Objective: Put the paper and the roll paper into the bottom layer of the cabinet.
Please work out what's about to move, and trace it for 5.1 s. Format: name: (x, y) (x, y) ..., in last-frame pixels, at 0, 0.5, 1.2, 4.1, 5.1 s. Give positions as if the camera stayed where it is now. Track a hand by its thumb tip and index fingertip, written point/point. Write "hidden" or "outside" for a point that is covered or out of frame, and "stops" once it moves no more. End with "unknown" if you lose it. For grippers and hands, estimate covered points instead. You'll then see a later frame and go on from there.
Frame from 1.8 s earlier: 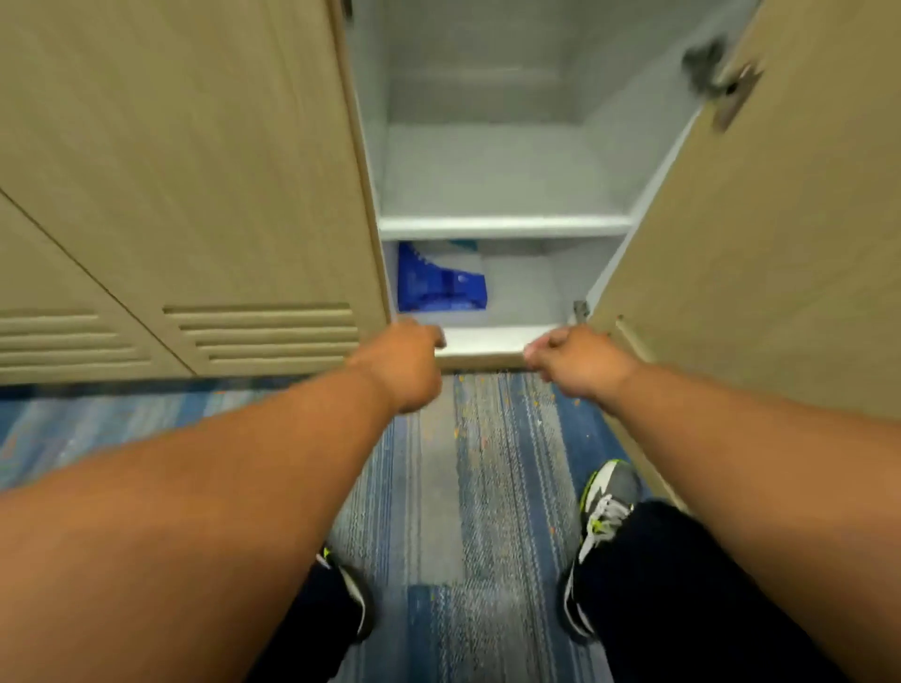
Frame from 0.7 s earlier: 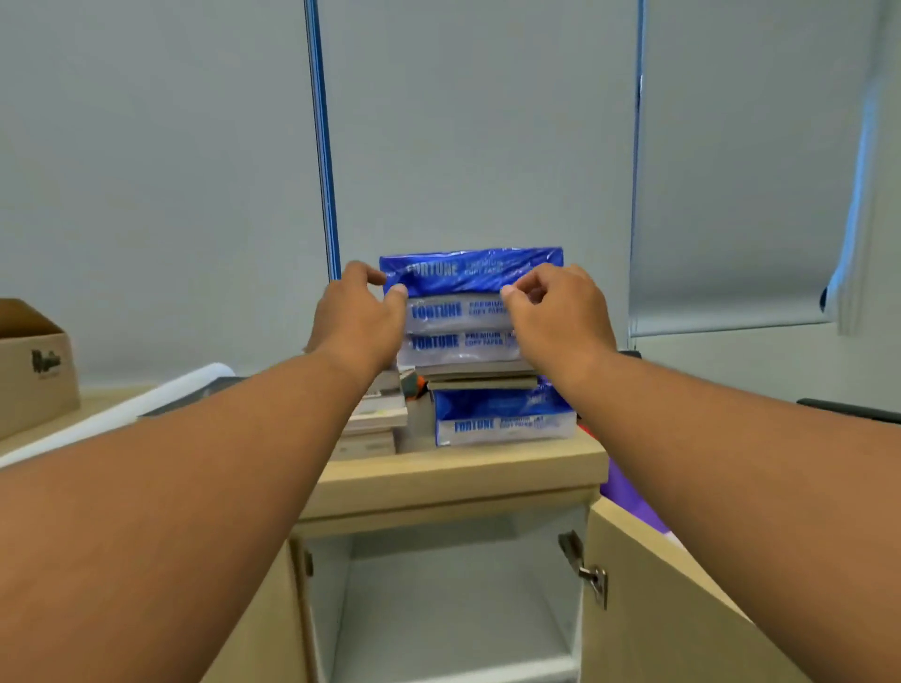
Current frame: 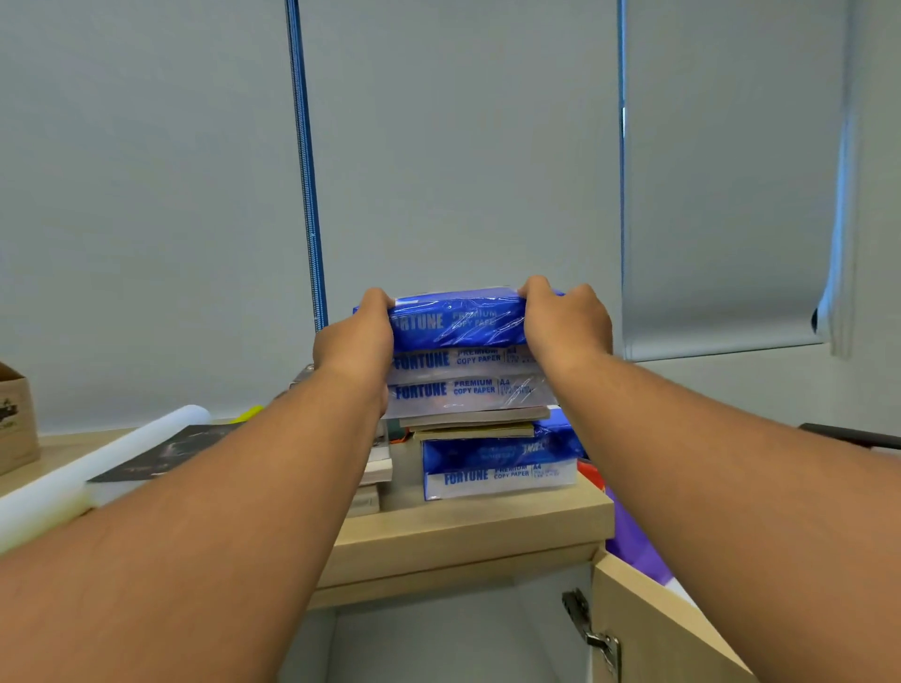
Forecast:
blue-ended Fortune paper ream: (458, 318) (454, 330) outside outside outside
left hand: (389, 301)/(388, 323) (380, 363)/(378, 352) outside unknown
right hand: (538, 277)/(549, 295) (535, 331)/(547, 337) outside outside outside

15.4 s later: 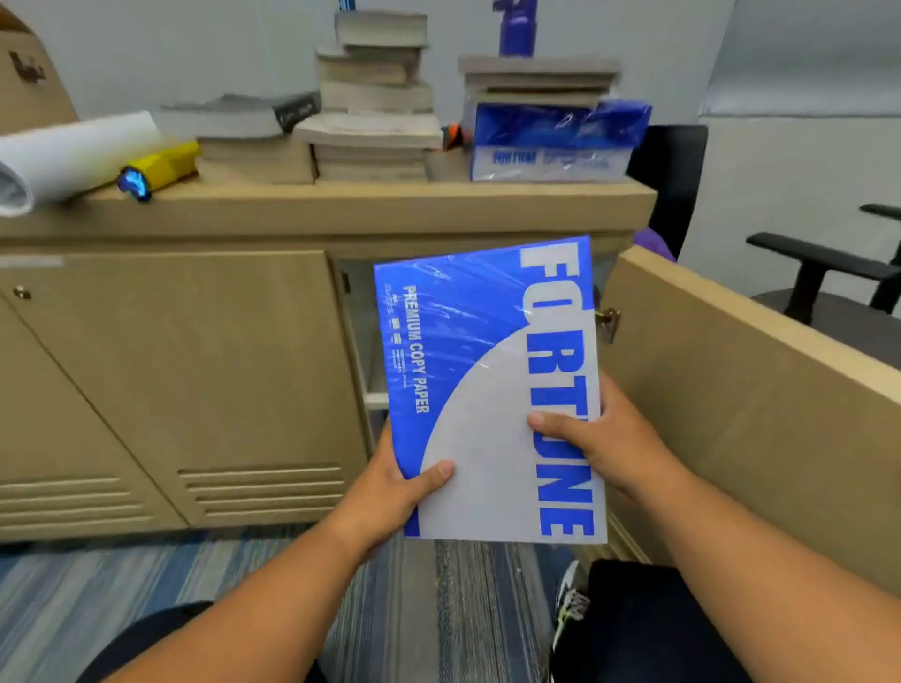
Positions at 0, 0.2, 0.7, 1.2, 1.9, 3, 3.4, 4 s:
white-ended Fortune paper ream: (493, 394) (481, 470) (474, 513) (459, 488) (446, 454) (441, 454) (441, 451) (432, 436)
left hand: (459, 465)/(428, 407) (448, 503)/(436, 480) (445, 523)/(449, 538) (436, 499)/(422, 486) (402, 505)/(419, 469) (420, 497)/(414, 498) (415, 497)/(412, 495) unknown
right hand: (526, 424)/(550, 383) (505, 470)/(523, 447) (468, 493)/(488, 485) (474, 474)/(480, 480) (476, 478)/(478, 483) (483, 465)/(487, 475) (481, 456)/(484, 469) (473, 426)/(479, 448)

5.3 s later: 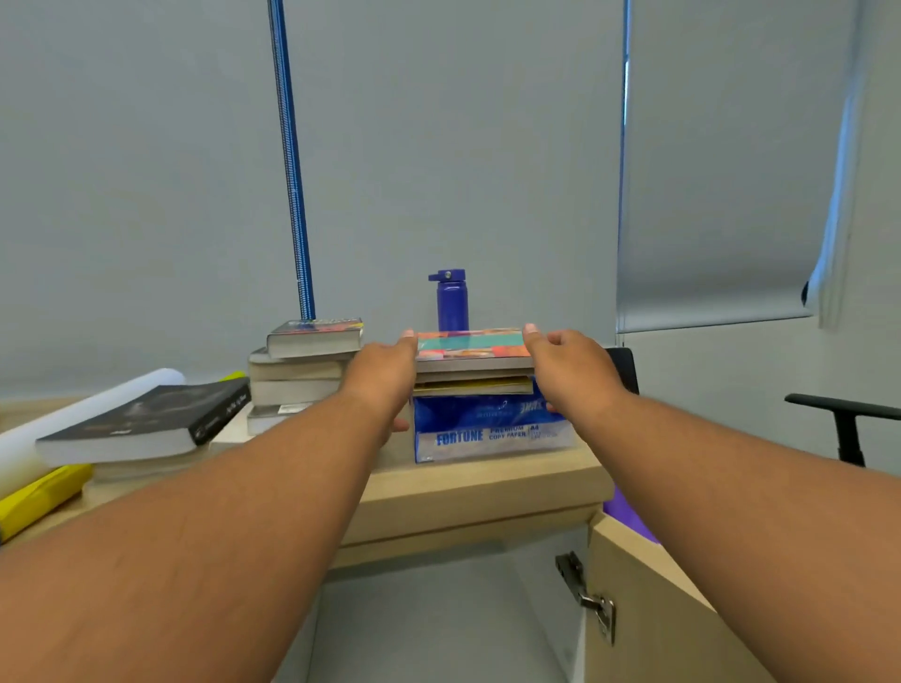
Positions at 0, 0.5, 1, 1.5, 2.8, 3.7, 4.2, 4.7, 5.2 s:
bunch of thin books with colorful cover: (473, 360) (474, 368) (462, 368) (197, 285) (121, 407) (121, 407) (121, 407) (121, 407) hidden
blue paper ream with teal patch: (486, 411) (486, 411) (486, 411) hidden (490, 385) (491, 405) (490, 466) (470, 664) outside
left hand: (409, 330)/(403, 352) (431, 367)/(419, 377) (424, 370)/(414, 375) (102, 289)/(110, 302) (461, 378)/(433, 388) (424, 415)/(420, 410) (448, 515)/(433, 512) outside outside
right hand: (524, 322)/(534, 341) (514, 357)/(533, 365) (482, 358)/(494, 387) (195, 278)/(196, 293) (534, 370)/(563, 380) (542, 395)/(561, 407) (549, 458)/(557, 464) (563, 522)/(575, 526) outside

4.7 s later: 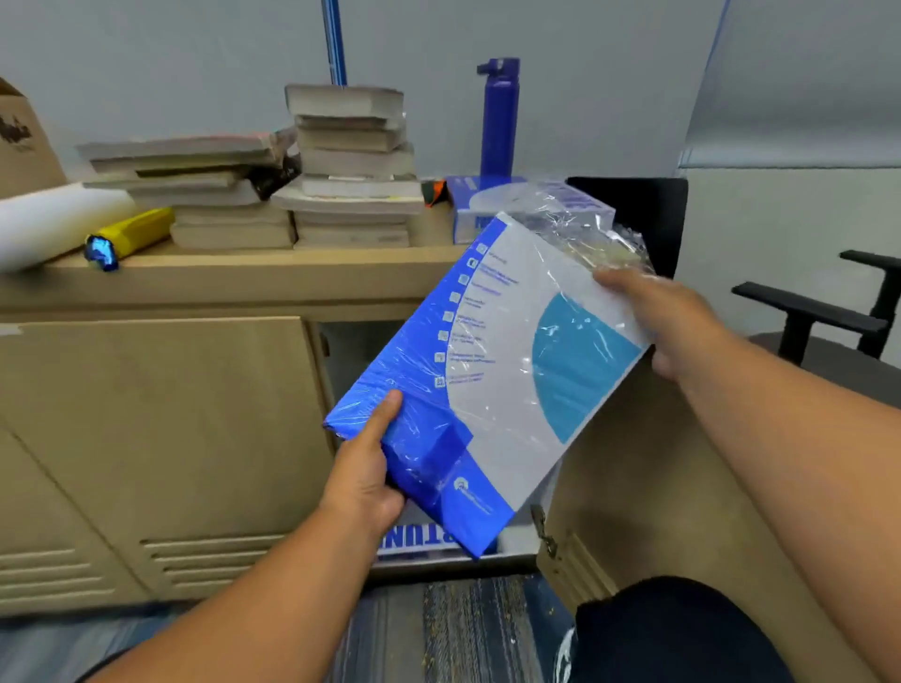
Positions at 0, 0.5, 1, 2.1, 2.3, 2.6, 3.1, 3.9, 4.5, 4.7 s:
blue paper ream with teal patch: (489, 377) (457, 582) (438, 614) (432, 497) (429, 491) (429, 492) (429, 492) (441, 509) (445, 522) (454, 527)
left hand: (409, 398)/(418, 396) (379, 537)/(380, 536) (383, 598)/(364, 584) (400, 553)/(412, 510) (385, 536)/(401, 500) (385, 547)/(400, 514) (395, 556)/(404, 509) (419, 526)/(393, 519) (429, 541)/(427, 547) (433, 506)/(423, 508)
right hand: (586, 278)/(595, 288) (503, 522)/(514, 542) (513, 525)/(494, 565) (480, 523)/(495, 538) (476, 525)/(476, 529) (490, 508)/(505, 495) (478, 508)/(490, 521) (471, 535)/(488, 512) (471, 536)/(502, 528) (453, 538)/(475, 562)

